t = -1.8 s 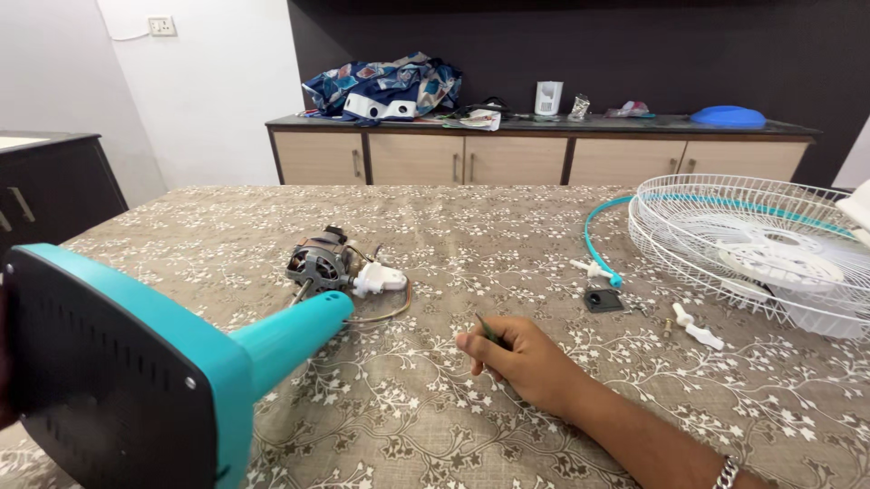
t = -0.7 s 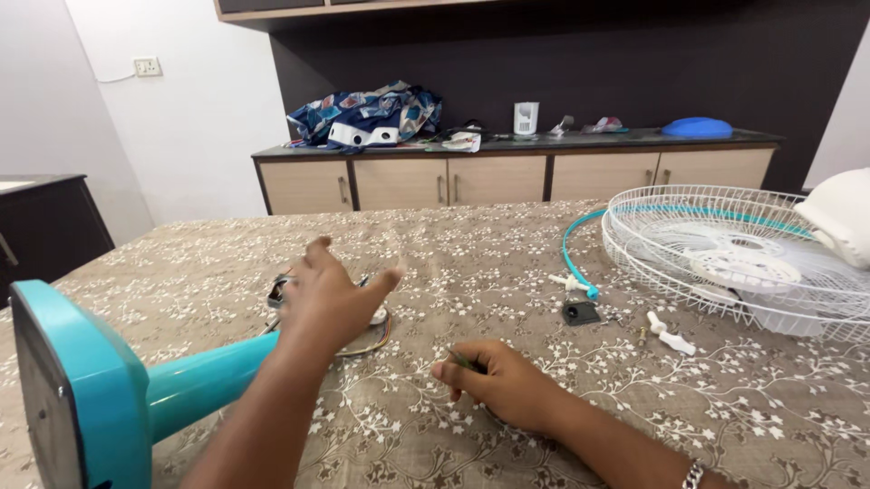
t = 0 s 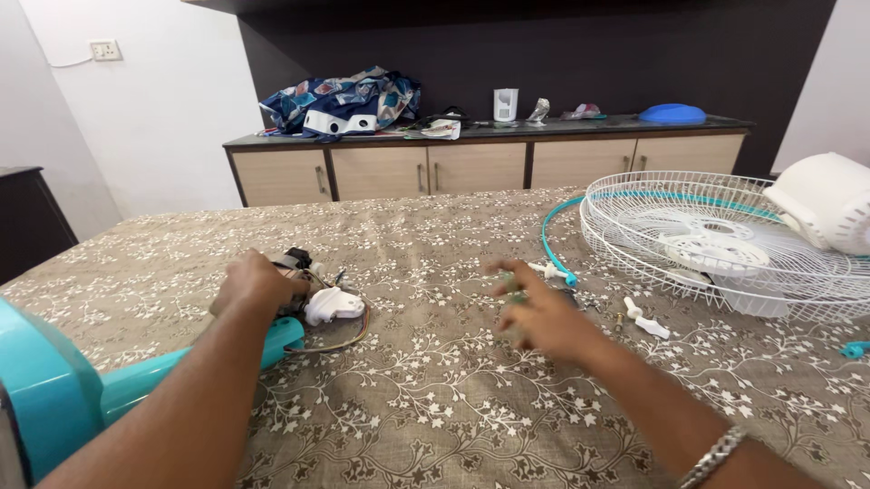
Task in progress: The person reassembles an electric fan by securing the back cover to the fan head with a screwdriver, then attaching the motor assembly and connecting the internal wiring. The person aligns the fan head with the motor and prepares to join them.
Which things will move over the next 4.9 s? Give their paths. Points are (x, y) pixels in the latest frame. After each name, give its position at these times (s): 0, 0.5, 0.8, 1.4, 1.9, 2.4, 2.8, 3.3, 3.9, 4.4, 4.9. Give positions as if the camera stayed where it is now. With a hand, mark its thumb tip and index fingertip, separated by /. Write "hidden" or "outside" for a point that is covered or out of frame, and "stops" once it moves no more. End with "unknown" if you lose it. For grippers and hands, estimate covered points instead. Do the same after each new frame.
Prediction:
grey metal fan motor: (290, 272) (308, 283) (348, 291) (389, 288) (389, 284) (401, 287) (409, 295) (403, 297) (428, 298) (448, 305) (448, 309)
green-handled screwdriver: (492, 353) (529, 346) (552, 341) stops
left hand: (317, 286)/(258, 271) (311, 305)/(294, 260) (325, 314)/(356, 248) (347, 279)/(406, 239) (428, 312)/(359, 259) (407, 314)/(387, 253) (380, 304)/(384, 249) (372, 298)/(368, 279) (382, 297)/(389, 288) (412, 332)/(408, 285) (411, 346)/(411, 294)
right hand: (508, 309)/(491, 272) (583, 329)/(592, 321) (551, 324)/(572, 311) (504, 341)/(522, 327) (479, 357)/(495, 341) (471, 366)/(483, 352) (441, 346)/(462, 292) (407, 335)/(436, 277) (429, 332)/(458, 300) (445, 340)/(474, 273) (569, 296)/(566, 280)

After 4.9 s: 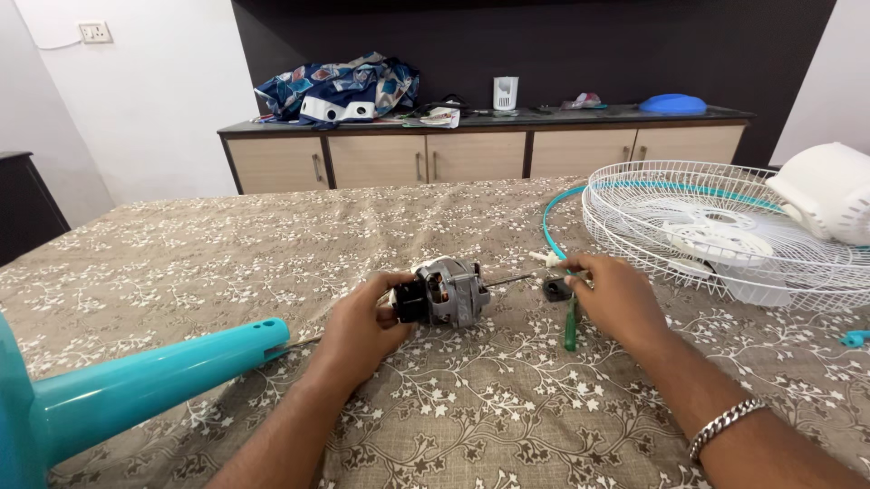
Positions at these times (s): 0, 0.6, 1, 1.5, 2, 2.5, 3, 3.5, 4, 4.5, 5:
black plastic gearbox cover: (556, 288) (561, 288) (562, 283) (502, 246) (414, 312) (428, 399) stops
white plastic gear shaft: (549, 258) (549, 258) (549, 258) (549, 258) (549, 258) (549, 258) (550, 260) (489, 197) (415, 297) (397, 296) (402, 298)
left hand: (409, 333)/(408, 280) (404, 333)/(402, 283) (405, 333)/(404, 280) (386, 328)/(383, 265) (399, 313)/(405, 295) (421, 382)/(431, 364) (375, 297)/(371, 297) (377, 294)/(372, 276) (394, 300)/(393, 262) (381, 287)/(385, 276) (384, 287)/(393, 280)
right hand: (568, 283)/(564, 266) (556, 302)/(556, 281) (560, 293)/(568, 285) (515, 249)/(516, 254) (413, 347)/(425, 326) (546, 258)/(553, 260) (551, 267)/(549, 253) (499, 206)/(491, 196) (426, 304)/(428, 296) (428, 319)/(417, 303) (424, 319)/(411, 306)

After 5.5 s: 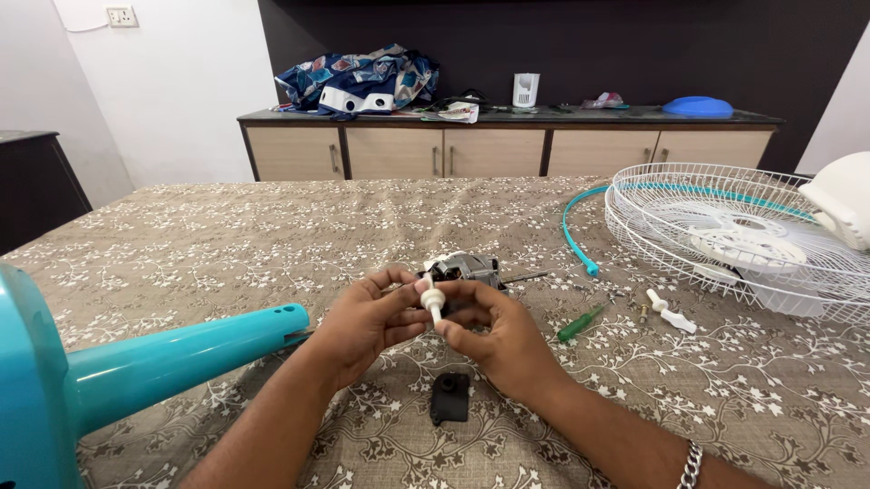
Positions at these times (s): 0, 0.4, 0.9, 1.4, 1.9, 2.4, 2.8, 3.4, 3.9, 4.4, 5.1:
black plastic gearbox cover: (450, 397) (450, 397) (450, 397) (450, 381) (445, 293) (447, 295) (441, 299) (436, 311) (445, 305) (440, 309) (427, 307)
white plastic gear shaft: (432, 299) (442, 302) (463, 277) (472, 274) (466, 280) (460, 285) (450, 292) (443, 302) (446, 296) (440, 302) (427, 300)
left hand: (413, 285)/(416, 283) (419, 304)/(428, 297) (421, 341)/(403, 342) (445, 414)/(454, 356) (435, 305)/(439, 270) (433, 300)/(439, 268) (431, 305)/(431, 283) (341, 242)/(352, 260) (425, 326)/(425, 308) (424, 325)/(411, 283) (420, 322)/(418, 274)
right hand: (443, 328)/(439, 293) (447, 322)/(446, 302) (469, 299)/(464, 269) (474, 290)/(472, 269) (469, 292)/(465, 284) (468, 293)/(463, 286) (461, 299)/(452, 290) (444, 319)/(443, 296) (457, 307)/(443, 290) (452, 311)/(436, 289) (436, 308)/(427, 295)

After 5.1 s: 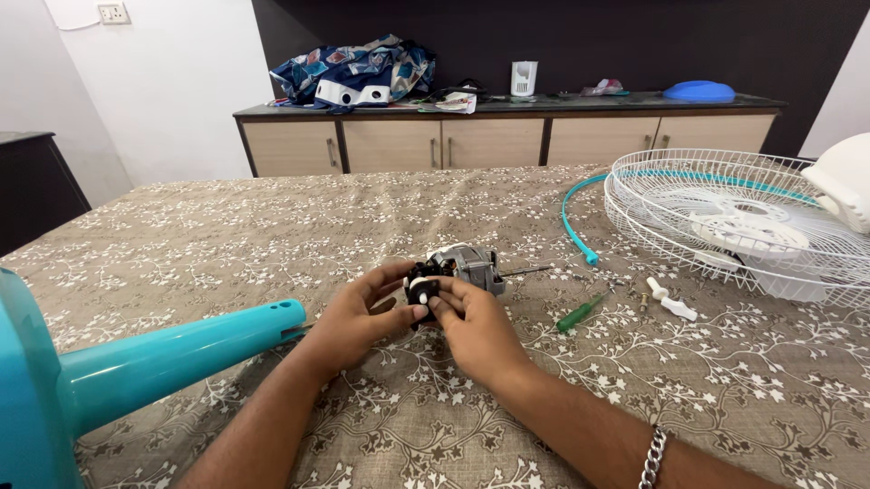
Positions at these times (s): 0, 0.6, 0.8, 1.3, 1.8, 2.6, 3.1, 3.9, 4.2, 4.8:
left hand: (417, 316)/(415, 268) (420, 316)/(416, 269) (419, 312)/(415, 269) (427, 308)/(421, 280) (420, 300)/(412, 265) (416, 304)/(418, 273) (419, 302)/(422, 273) (430, 308)/(427, 269) (433, 303)/(424, 274) (431, 300)/(425, 271)
right hand: (433, 301)/(424, 288) (436, 298)/(422, 289) (437, 299)/(423, 291) (444, 298)/(449, 290) (446, 286)/(446, 278) (449, 322)/(437, 268) (444, 332)/(436, 280) (443, 331)/(432, 279) (537, 239)/(543, 232) (583, 276)/(586, 273)

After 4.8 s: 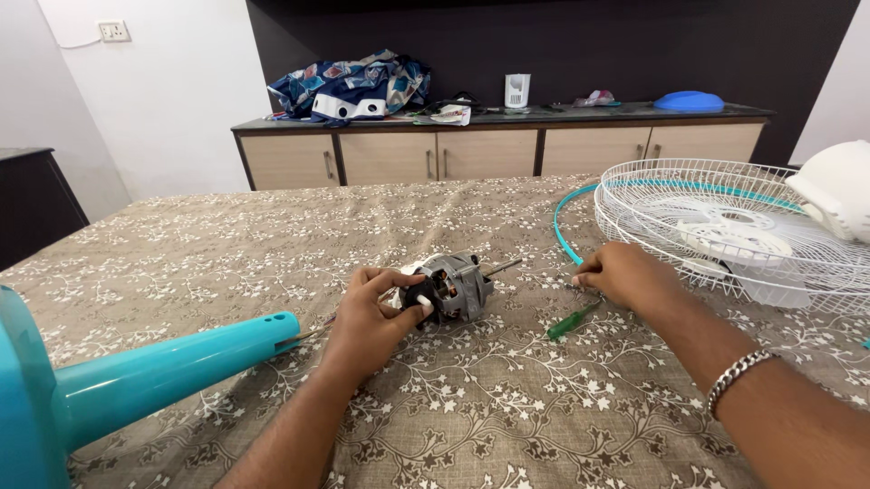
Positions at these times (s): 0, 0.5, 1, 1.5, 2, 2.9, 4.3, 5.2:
grey metal fan motor: (451, 288) (452, 289) (450, 287) (450, 289) (437, 286) (435, 291) (431, 282) (437, 282)
right hand: (577, 285)/(580, 281) (580, 280)/(581, 278) (558, 276)/(556, 276) (529, 255)/(534, 255) (437, 292)/(433, 281) (433, 289)/(436, 280) (430, 293)/(441, 281) (433, 299)/(441, 286)

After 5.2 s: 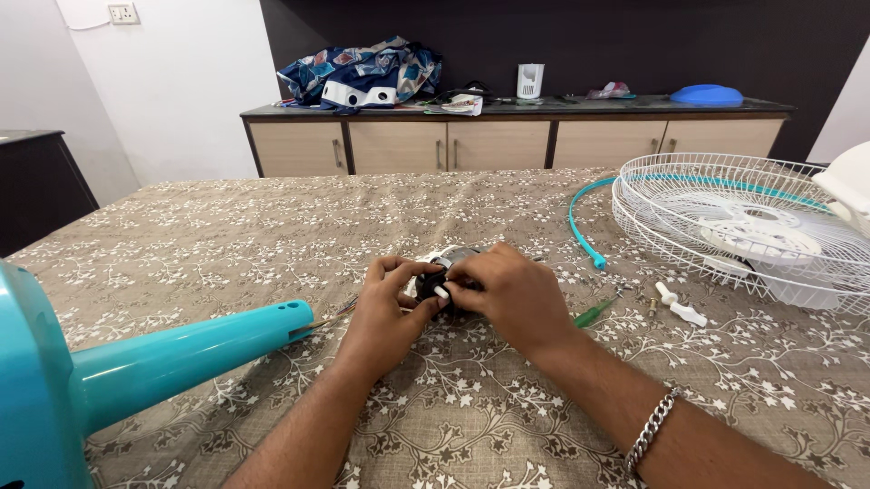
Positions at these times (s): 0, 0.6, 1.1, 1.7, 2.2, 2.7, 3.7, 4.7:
grey metal fan motor: (453, 274) (460, 281) (469, 281) (468, 282) (467, 284) (458, 283) (450, 281) (468, 279)
right hand: (450, 292)/(458, 279) (473, 279)/(480, 268) (608, 278)/(610, 278) (600, 285)/(590, 279) (583, 244)/(588, 242) (458, 285)/(456, 282) (451, 285)/(456, 278) (593, 327)/(565, 314)

